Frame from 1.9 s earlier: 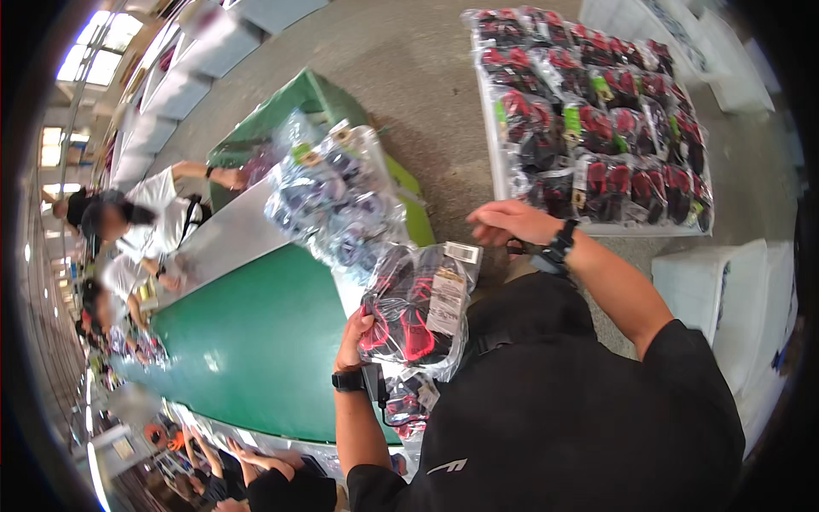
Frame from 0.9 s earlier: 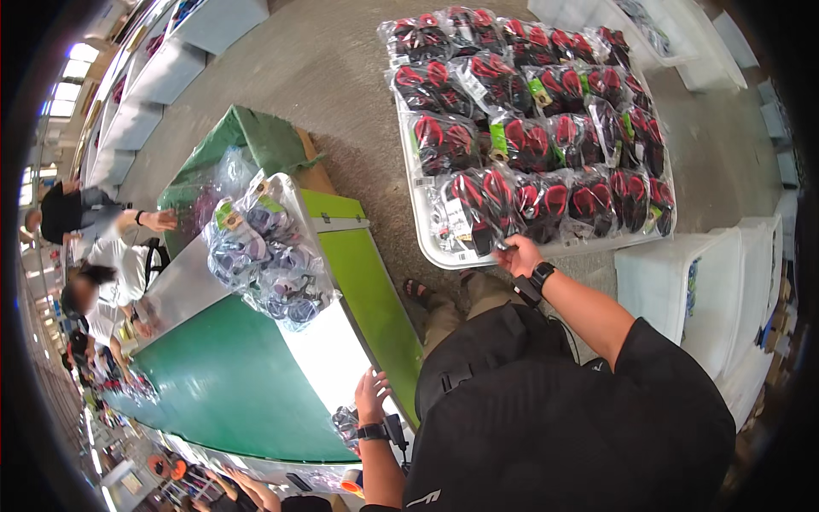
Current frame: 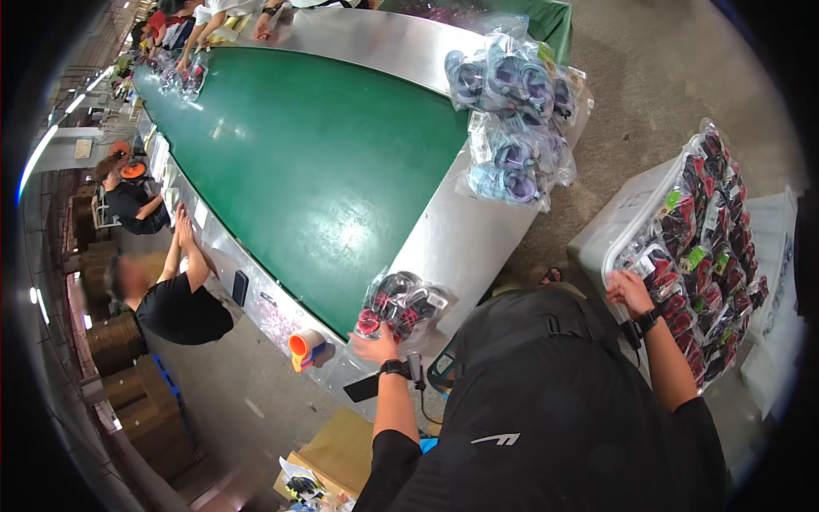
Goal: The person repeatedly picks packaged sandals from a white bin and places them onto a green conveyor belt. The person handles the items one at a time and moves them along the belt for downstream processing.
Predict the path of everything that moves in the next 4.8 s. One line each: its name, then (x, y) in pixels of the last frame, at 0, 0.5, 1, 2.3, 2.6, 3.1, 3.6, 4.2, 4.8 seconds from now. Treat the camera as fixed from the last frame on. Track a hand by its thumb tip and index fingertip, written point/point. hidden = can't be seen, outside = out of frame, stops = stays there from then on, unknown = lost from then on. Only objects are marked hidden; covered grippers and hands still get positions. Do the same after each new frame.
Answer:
bagged black and red sandals: (401, 306) (404, 297) (423, 237) (444, 201) (435, 202) (457, 213) (440, 225) (320, 212) (176, 83)
left hand: (385, 324)/(353, 331) (385, 308)/(370, 291) (386, 258)/(402, 246) (425, 268)/(435, 252) (443, 253)/(447, 225) (447, 244)/(465, 221) (440, 238)/(461, 227) (341, 231)/(353, 219) (300, 83)/(296, 83)
right hand: (617, 273)/(610, 278) (600, 269)/(595, 275) (557, 233)/(550, 232) (514, 220)/(516, 160) (500, 240)/(520, 157) (511, 206)/(516, 166) (483, 211)/(487, 176) (578, 243)/(581, 241) (570, 260)/(579, 251)

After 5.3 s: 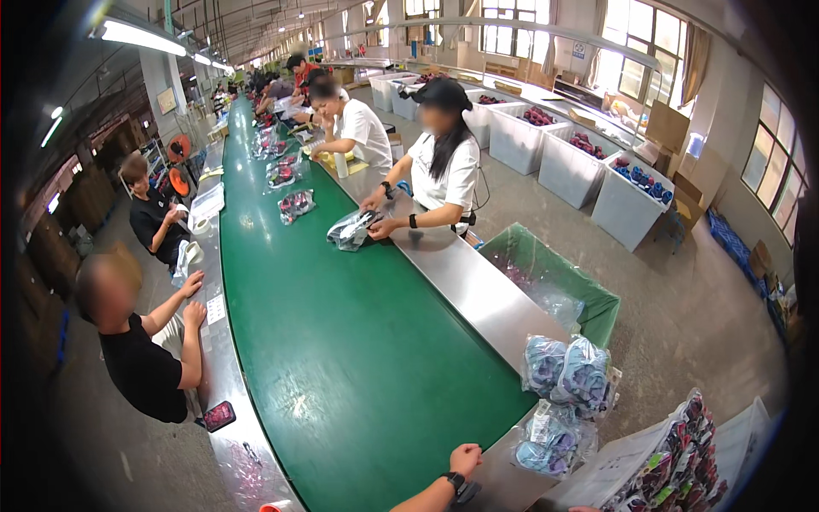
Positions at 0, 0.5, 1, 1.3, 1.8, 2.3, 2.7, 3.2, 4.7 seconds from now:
left hand: (479, 447)/(479, 447) (432, 464)/(430, 461) (524, 467)/(526, 457) (552, 474)/(555, 465) (517, 482)/(517, 473) (502, 496)/(495, 487) (471, 491)/(471, 493) (477, 489)/(478, 495) (479, 487)/(483, 493)
right hand: outside/(569, 511) outside/(560, 509) outside outside outside outside outside outside outside

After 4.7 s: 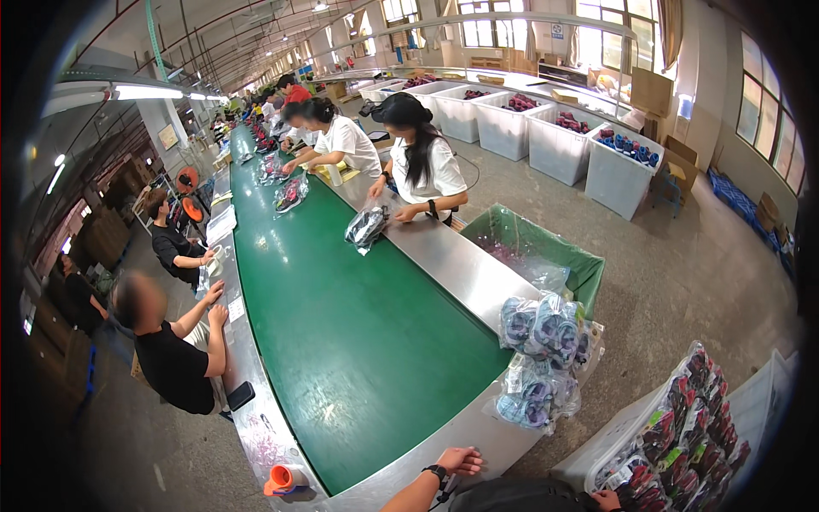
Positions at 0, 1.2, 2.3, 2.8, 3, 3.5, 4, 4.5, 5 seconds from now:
left hand: (473, 447)/(478, 455) (471, 448)/(476, 455) (472, 447)/(477, 455) (472, 447)/(477, 455) (471, 447)/(477, 456) (470, 448)/(475, 456) (469, 449)/(474, 457) (465, 449)/(470, 457) (451, 441)/(454, 450)
right hand: (592, 494)/(591, 494) (586, 497)/(585, 497) (586, 497)/(586, 494) (586, 496)/(586, 494) (585, 497)/(587, 495) (586, 499)/(584, 503) (584, 499)/(582, 503) (581, 501)/(580, 503) (566, 497)/(567, 499)

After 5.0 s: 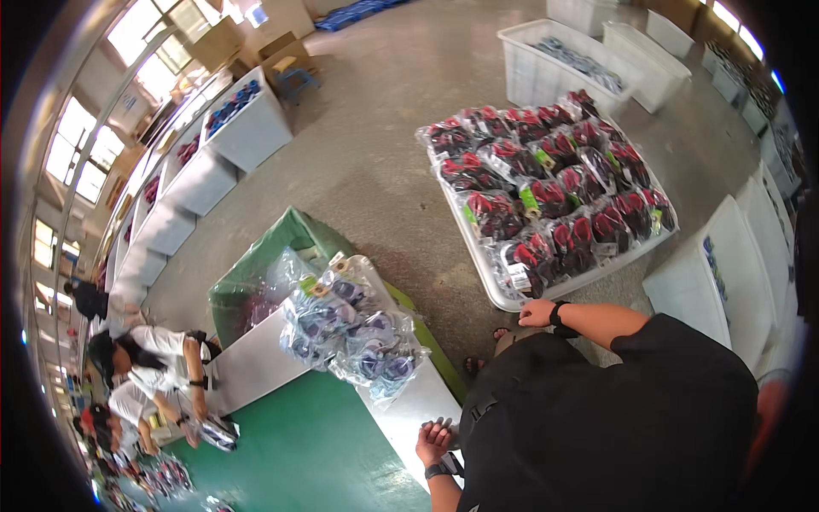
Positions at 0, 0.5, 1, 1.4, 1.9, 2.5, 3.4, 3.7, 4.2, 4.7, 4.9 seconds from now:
left hand: (418, 428)/(430, 424) (414, 430)/(425, 430) (428, 425)/(434, 426) (454, 414)/(459, 415) (474, 438)/(477, 439) (442, 427)/(446, 426) (423, 424)/(434, 420) stops
right hand: (521, 324)/(524, 321) (544, 331)/(548, 330) (559, 327)/(561, 327) (554, 300)/(551, 297) (523, 291)/(508, 279) (538, 296)/(534, 295) (525, 288)/(526, 284) (523, 286)/(522, 281) (525, 292)/(525, 291) (529, 304)/(529, 300) (528, 306)/(529, 302)

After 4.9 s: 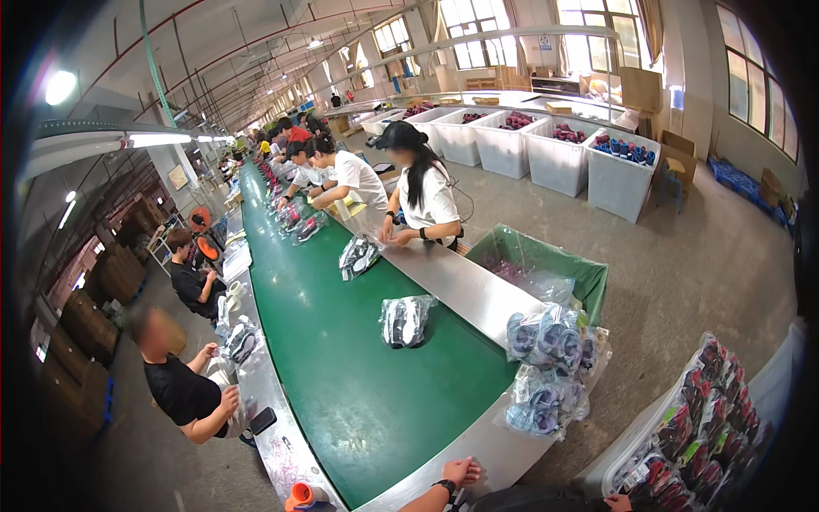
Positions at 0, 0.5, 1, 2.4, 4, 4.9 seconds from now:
bagged black and red sandals: (406, 321) (406, 321) (406, 321) (424, 336) (552, 417) (679, 450)
left hand: (471, 457)/(476, 464) (470, 459)/(474, 465) (460, 446)/(463, 450) (415, 353)/(404, 352) (497, 425)/(503, 411) (613, 452)/(606, 437)
right hand: (602, 500)/(604, 500) (600, 500)/(601, 500) (604, 503)/(605, 506) (608, 502)/(610, 501) (612, 454)/(612, 444) (637, 493)/(652, 462)

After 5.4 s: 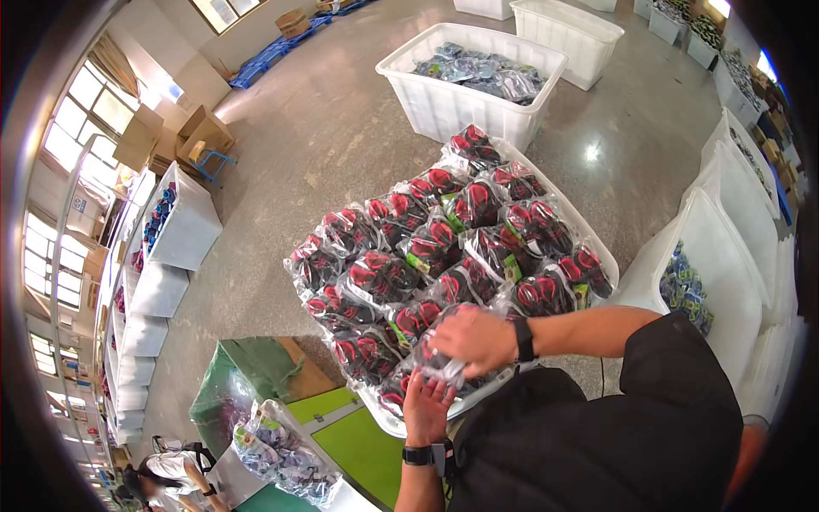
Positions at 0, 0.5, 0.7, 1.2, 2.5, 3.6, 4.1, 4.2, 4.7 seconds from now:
bagged black and red sandals: (450, 346) (470, 147) (475, 148) (476, 151) stops
left hand: (413, 379)/(421, 368) (394, 463)/(392, 459) (407, 499)/(404, 499) (432, 500)/(431, 499) (446, 487)/(444, 485) outside outside outside outside
right hand: (463, 367)/(437, 346) (487, 168)/(480, 146) (489, 178)/(479, 155) (490, 193)/(484, 170) (490, 234)/(484, 228) (409, 437)/(400, 429) (409, 453)/(401, 444) (405, 457)/(397, 447) (405, 462)/(396, 452)

